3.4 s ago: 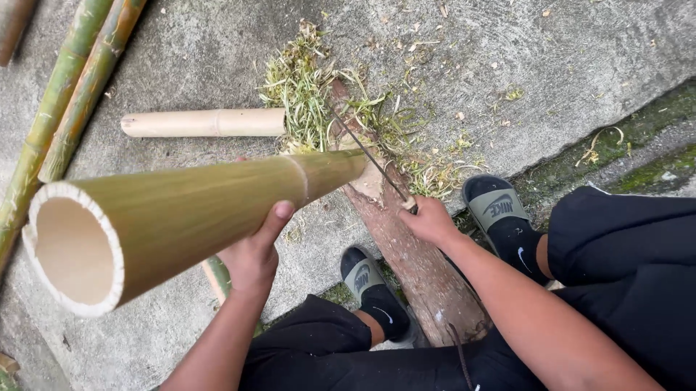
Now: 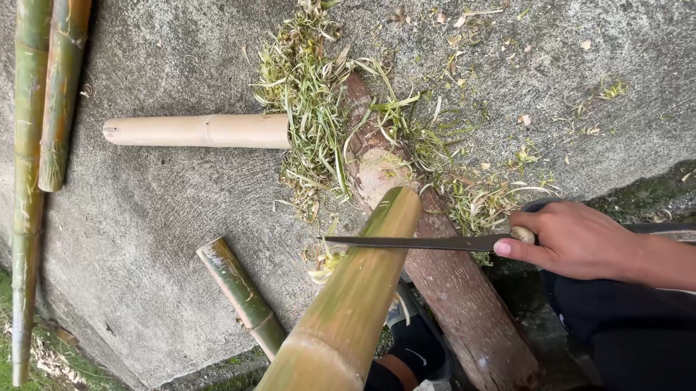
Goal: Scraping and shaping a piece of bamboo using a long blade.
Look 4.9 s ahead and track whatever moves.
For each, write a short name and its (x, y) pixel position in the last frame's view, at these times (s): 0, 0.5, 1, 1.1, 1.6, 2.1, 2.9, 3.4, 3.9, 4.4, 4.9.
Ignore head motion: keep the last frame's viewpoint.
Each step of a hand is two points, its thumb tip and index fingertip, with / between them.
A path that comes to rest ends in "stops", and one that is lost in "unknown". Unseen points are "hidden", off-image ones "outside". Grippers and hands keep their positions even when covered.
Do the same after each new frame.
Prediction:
thick yellow-green bamboo tube: hidden hidden (381, 331) (374, 329) (344, 332) (377, 349) (364, 357) stops
long dark-bladed knife: (437, 243) (426, 252) (435, 244) (433, 245) (429, 240) (419, 256) (417, 234) (416, 228) (420, 230) (412, 258) (401, 273)
right hand: (501, 247)/(529, 250) (498, 261)/(514, 246) (492, 253)/(518, 251) (491, 253)/(507, 247) (484, 252)/(513, 248) (475, 263)/(501, 258) (468, 248)/(495, 245) (463, 238)/(489, 242) (470, 237)/(501, 240) (467, 254)/(495, 246) (465, 266)/(489, 255)

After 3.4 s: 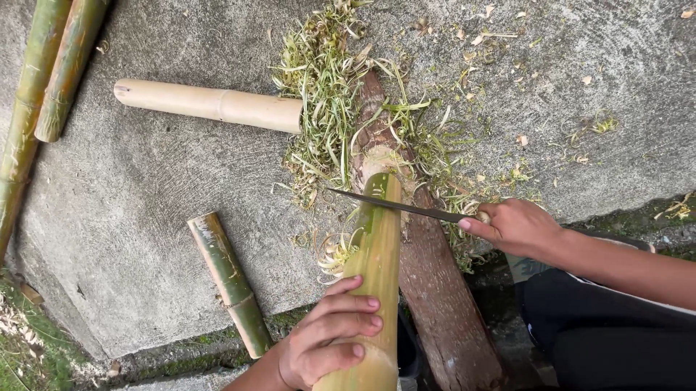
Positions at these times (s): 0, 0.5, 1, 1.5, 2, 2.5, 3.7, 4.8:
long dark-bladed knife: (418, 210) (421, 213) (410, 237) (397, 250) (387, 256) (388, 236) (405, 184) (407, 181)
left hand: (357, 366)/(356, 351) (353, 374)/(355, 354) (346, 377)/(347, 351) (351, 370)/(352, 351) (354, 369)/(353, 353) (362, 361)/(357, 354) (363, 369)/(358, 355) (354, 378)/(353, 354)
right hand: (462, 223)/(486, 232) (469, 223)/(497, 232) (465, 238)/(491, 237) (461, 249)/(484, 243) (455, 257)/(480, 247) (444, 244)/(470, 236) (443, 198)/(481, 217) (440, 197)/(483, 215)

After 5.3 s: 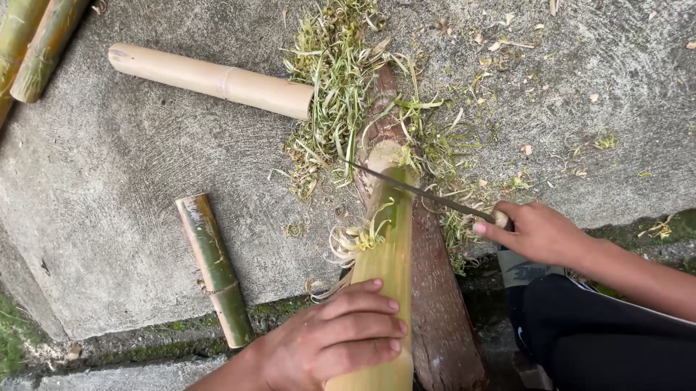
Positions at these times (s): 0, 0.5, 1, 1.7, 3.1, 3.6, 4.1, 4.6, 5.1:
long dark-bladed knife: (433, 197) (413, 244) (407, 226) (407, 191) (412, 182) (409, 192) (409, 217) (406, 213) (393, 209)
left hand: outside/(395, 350) (373, 371)/(384, 345) (376, 365)/(385, 347) (363, 383)/(376, 347) (366, 368)/(375, 349) (366, 370)/(375, 345) (359, 373)/(370, 348) (364, 369)/(368, 342) (360, 365)/(364, 346)
right hand: (477, 233)/(506, 233) (476, 258)/(506, 252) (457, 244)/(488, 239) (450, 209)/(478, 220) (452, 207)/(481, 222) (456, 213)/(485, 222) (463, 231)/(487, 232) (456, 228)/(486, 230) (444, 225)/(473, 226)

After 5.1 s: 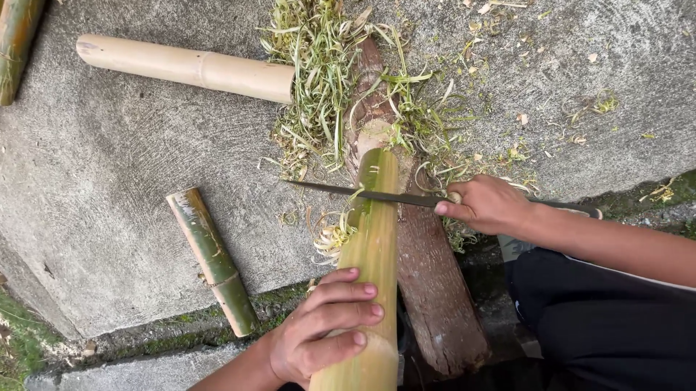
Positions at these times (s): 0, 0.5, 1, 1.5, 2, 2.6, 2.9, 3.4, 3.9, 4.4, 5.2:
long dark-bladed knife: (386, 197) (404, 177) (434, 175) (390, 258) (383, 265) (395, 202) (384, 258) (392, 232) (394, 225) (401, 201) (404, 174)
left hand: (355, 359)/(358, 341) (350, 371)/(362, 338) outside/(383, 390) outside/(392, 382) outside/(392, 381) outside/(392, 382) outside/(387, 384) outside/(387, 384) outside/(384, 382) outside/(384, 384) outside/(387, 390)
right hand: (437, 211)/(468, 211) (447, 199)/(480, 199) (477, 235)/(499, 237) (470, 254)/(470, 238) (466, 249)/(462, 235) (454, 228)/(460, 225) (464, 243)/(462, 231) (462, 232)/(473, 226) (462, 233)/(468, 230) (464, 222)/(470, 213) (457, 204)/(469, 208)

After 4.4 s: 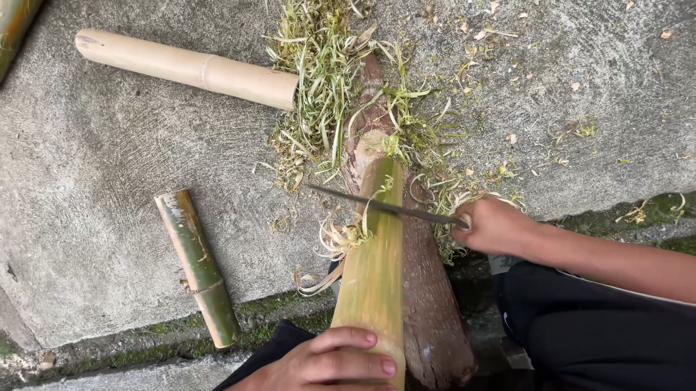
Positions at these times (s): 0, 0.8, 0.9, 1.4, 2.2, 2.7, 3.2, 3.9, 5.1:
long dark-bladed knife: (397, 209) (400, 183) (400, 184) (401, 176) (389, 199) (385, 198) (395, 188) (404, 166) (393, 229)
right hand: (458, 233)/(463, 224) (451, 215)/(462, 218) (451, 217)/(464, 216) (450, 210)/(463, 203) (443, 229)/(453, 229) (439, 225)/(452, 223) (443, 217)/(450, 211) (448, 202)/(460, 198) (458, 241)/(467, 241)

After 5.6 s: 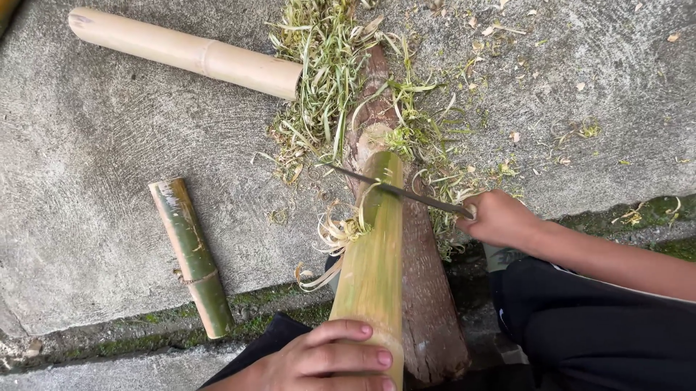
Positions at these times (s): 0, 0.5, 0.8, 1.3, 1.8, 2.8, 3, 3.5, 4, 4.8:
long dark-bladed knife: (407, 193) (409, 183) (404, 185) (390, 225) (392, 207) (408, 173) (401, 187) (406, 181) (411, 175) (410, 158)
right hand: (458, 224)/(469, 221) (460, 219)/(467, 216) (453, 221)/(455, 217) (457, 243)/(453, 227) (455, 226)/(466, 224) (459, 208)/(468, 208) (460, 209)/(469, 198) (463, 211)/(468, 203) (466, 205)/(477, 201) (455, 200)/(464, 199)

